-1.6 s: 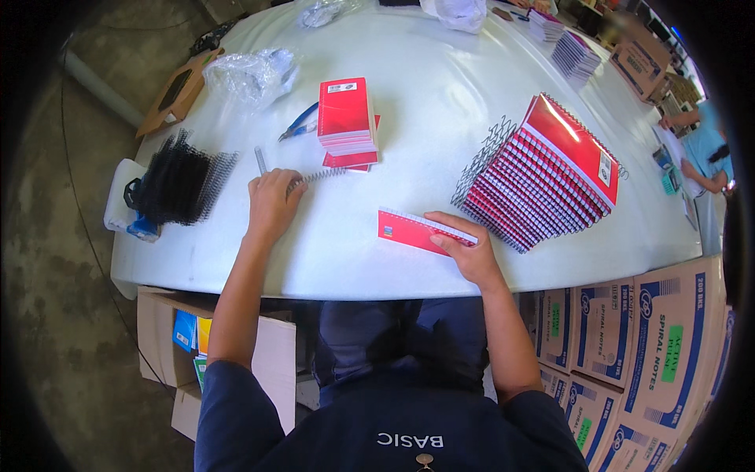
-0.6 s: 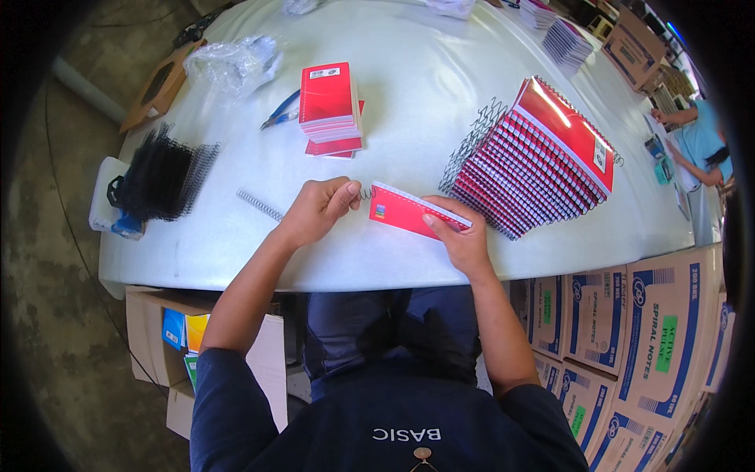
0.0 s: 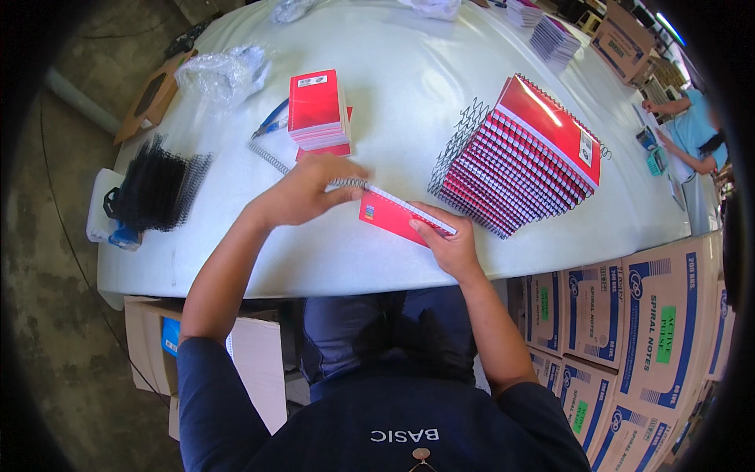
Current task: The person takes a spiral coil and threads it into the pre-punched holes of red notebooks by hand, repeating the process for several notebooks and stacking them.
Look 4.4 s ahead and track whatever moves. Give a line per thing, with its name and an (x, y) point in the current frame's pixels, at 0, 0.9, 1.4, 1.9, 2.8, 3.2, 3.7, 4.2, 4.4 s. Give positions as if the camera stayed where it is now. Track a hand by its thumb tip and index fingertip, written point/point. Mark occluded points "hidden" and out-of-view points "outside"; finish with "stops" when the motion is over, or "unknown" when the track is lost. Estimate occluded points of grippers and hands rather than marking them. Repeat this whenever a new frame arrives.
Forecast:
red notebook: (403, 217) (369, 267) (377, 253) (371, 258) (363, 260) (346, 251) (349, 251) (405, 252) (553, 173)
black spiral coil: (309, 178) (309, 218) (313, 217) (323, 236) (348, 248) (340, 240) (335, 242) (375, 229) (528, 158)
black spiral coil: (257, 231) (257, 231) (201, 191) hidden hidden hidden hidden hidden hidden
left hand: (358, 200)/(355, 187) (367, 308)/(335, 230) (216, 175)/(204, 159) (365, 254)/(330, 202) (391, 340)/(392, 281) (385, 270)/(395, 245) (380, 264)/(382, 248) (419, 247)/(423, 229) (495, 144)/(519, 116)
right hand: (414, 223)/(410, 205) (383, 272)/(370, 257) (385, 256)/(380, 235) (370, 263)/(363, 242) (373, 271)/(367, 241) (362, 273)/(359, 257) (367, 257)/(363, 244) (409, 238)/(413, 216) (589, 209)/(595, 181)

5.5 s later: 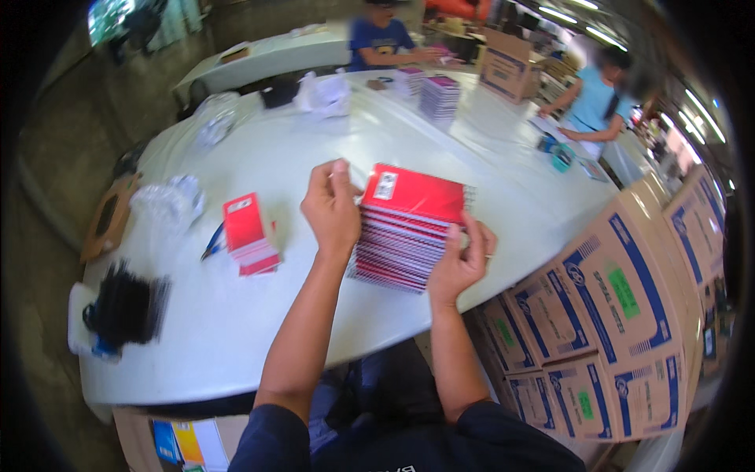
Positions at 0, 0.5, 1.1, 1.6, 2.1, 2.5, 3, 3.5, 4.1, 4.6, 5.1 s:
red notebook: (243, 221) (276, 299) (293, 321) (290, 326) (316, 311) (316, 307) (314, 314) (310, 321) (308, 321) (309, 320) (313, 317)
black spiral coil: hidden hidden hidden hidden (164, 293) (245, 327) (236, 324) (239, 322) (235, 325) (234, 343) (254, 352)
small bunch of black spiral coils: hidden hidden hidden (161, 302) (189, 308) stops
left hand: (339, 164)/(346, 170) (283, 331)/(285, 321) (286, 323)/(275, 310) (167, 303)/(152, 292) (163, 280)/(167, 282) (263, 311)/(262, 317) (267, 314)/(265, 293) (269, 320)/(261, 312) (267, 316)/(264, 311) (251, 303)/(265, 307) (256, 351)/(265, 338)
right hand: (447, 226)/(463, 213) (310, 347)/(295, 311) (317, 318)/(313, 309) (306, 330)/(289, 315) (322, 314)/(311, 302) (321, 310)/(311, 300) (321, 316)/(311, 305) (318, 322)/(308, 310) (318, 321)/(306, 309) stops

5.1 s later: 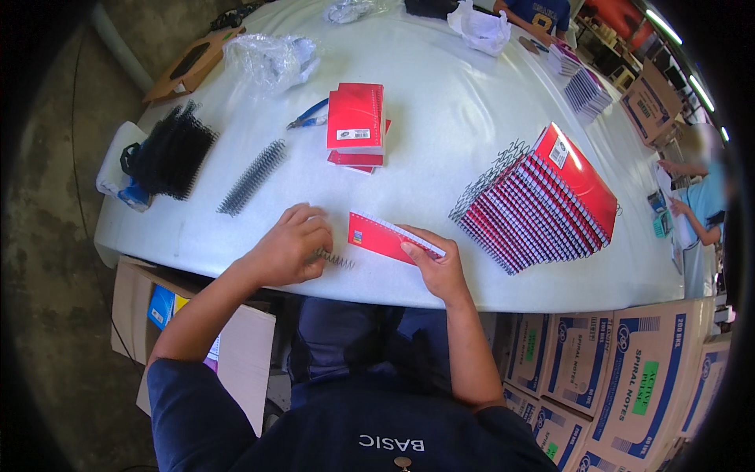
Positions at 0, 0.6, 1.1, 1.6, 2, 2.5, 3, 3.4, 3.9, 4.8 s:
red notebook: (390, 240) (392, 238) (388, 241) (386, 249) (366, 290) (366, 294) (349, 264) (360, 264) (360, 260) (597, 183)
black spiral coil: (309, 251) (303, 228) (303, 213) (291, 228) (287, 245) (312, 260) (343, 254) (347, 253) (349, 252) (599, 156)
left hand: (312, 252)/(330, 241) (341, 204)/(330, 237) (346, 220)/(343, 205) (348, 236)/(354, 216) (351, 284)/(296, 207) (361, 357)/(348, 299) (377, 345)/(372, 282) (380, 280)/(397, 262) (397, 281)/(405, 267) (602, 197)/(617, 182)
right hand: (405, 243)/(398, 228) (405, 243)/(400, 227) (397, 251)/(393, 231) (395, 258)/(388, 238) (380, 293)/(362, 274) (378, 290)/(362, 267) (361, 290)/(358, 260) (373, 271)/(370, 254) (373, 271)/(371, 258) (625, 246)/(626, 228)

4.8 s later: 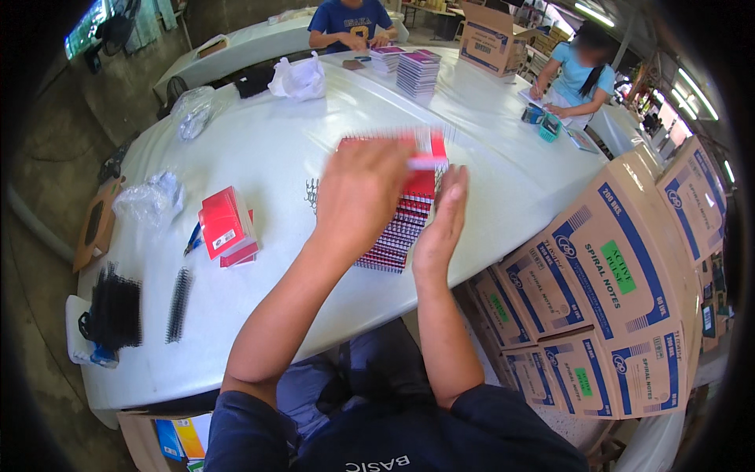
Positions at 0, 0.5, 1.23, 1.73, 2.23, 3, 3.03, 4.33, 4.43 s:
red notebook: (401, 159) (376, 166) stops
red notebook: (222, 222) (222, 222) (289, 295) (305, 297) (301, 297) stops
black spiral coil: hidden hidden hidden hidden (172, 319) (190, 311) (198, 302) (217, 317) (221, 324)
left hand: (401, 170)/(407, 148) (305, 154)/(306, 157) (261, 307)/(255, 294) (262, 315)/(264, 299) (176, 292)/(166, 294) (191, 285)/(197, 286) (202, 288)/(209, 292) (245, 295)/(245, 283) (241, 290)/(245, 283)
right hand: (456, 188)/(462, 170) (432, 187)/(434, 172) (297, 300)/(291, 283) (297, 301)/(291, 289) (300, 301)/(288, 292) (300, 300)/(289, 289) stops

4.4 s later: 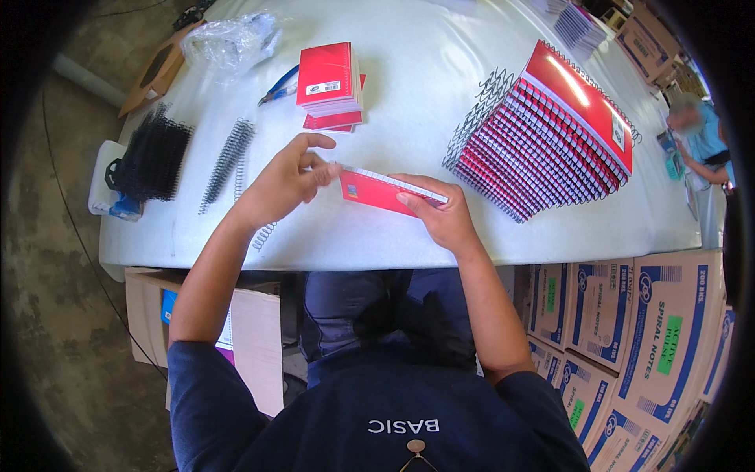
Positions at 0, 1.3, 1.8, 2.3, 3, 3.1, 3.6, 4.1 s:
red notebook: (388, 192) (390, 191) (384, 206) (379, 221) (369, 272) (359, 270) (389, 264) (363, 246)
black spiral coil: (287, 198) (291, 185) (301, 182) (314, 182) (296, 234) (286, 226) (337, 231) (341, 229)
left hand: (332, 164)/(337, 157) (323, 166)/(315, 186) (340, 191)/(344, 166) (371, 250)/(338, 175) (372, 330)/(359, 269) (370, 310)/(336, 243) (384, 327)/(379, 269) (404, 308)/(397, 251)

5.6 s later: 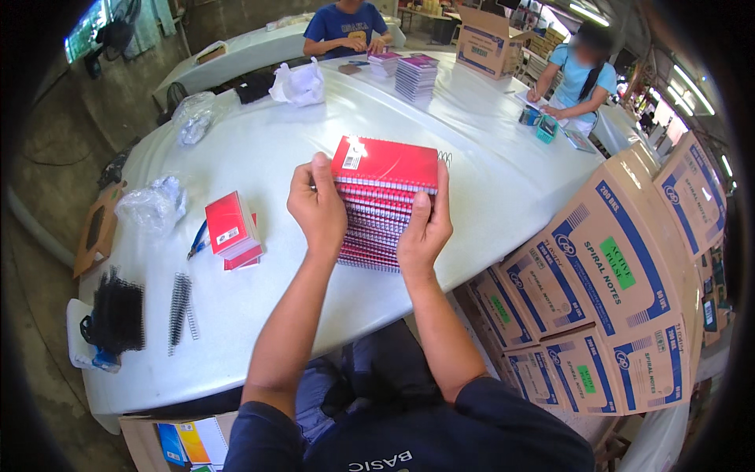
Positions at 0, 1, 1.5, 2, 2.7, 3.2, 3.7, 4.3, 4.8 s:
red notebook: (226, 222) (285, 302) (298, 301) (302, 291) (301, 294) stops
black spiral coil: (191, 316) (191, 316) (190, 316) (208, 302) (224, 304) (223, 304) (224, 307) (226, 333) (193, 305)
left hand: (321, 158)/(331, 167) (244, 322)/(246, 309) (200, 300)/(192, 293) (201, 286)/(213, 288) (240, 287)/(247, 301) (249, 294)/(243, 283) (256, 299)/(251, 284) (238, 295)/(250, 295) (210, 283)/(211, 291)
right hand: (425, 193)/(442, 164) (296, 291)/(290, 271) (302, 303)/(291, 293) (307, 292)/(299, 278) (305, 295)/(297, 283) (305, 298)/(296, 286) (303, 298)/(293, 287) (305, 300)/(294, 290) (310, 297)/(298, 288)

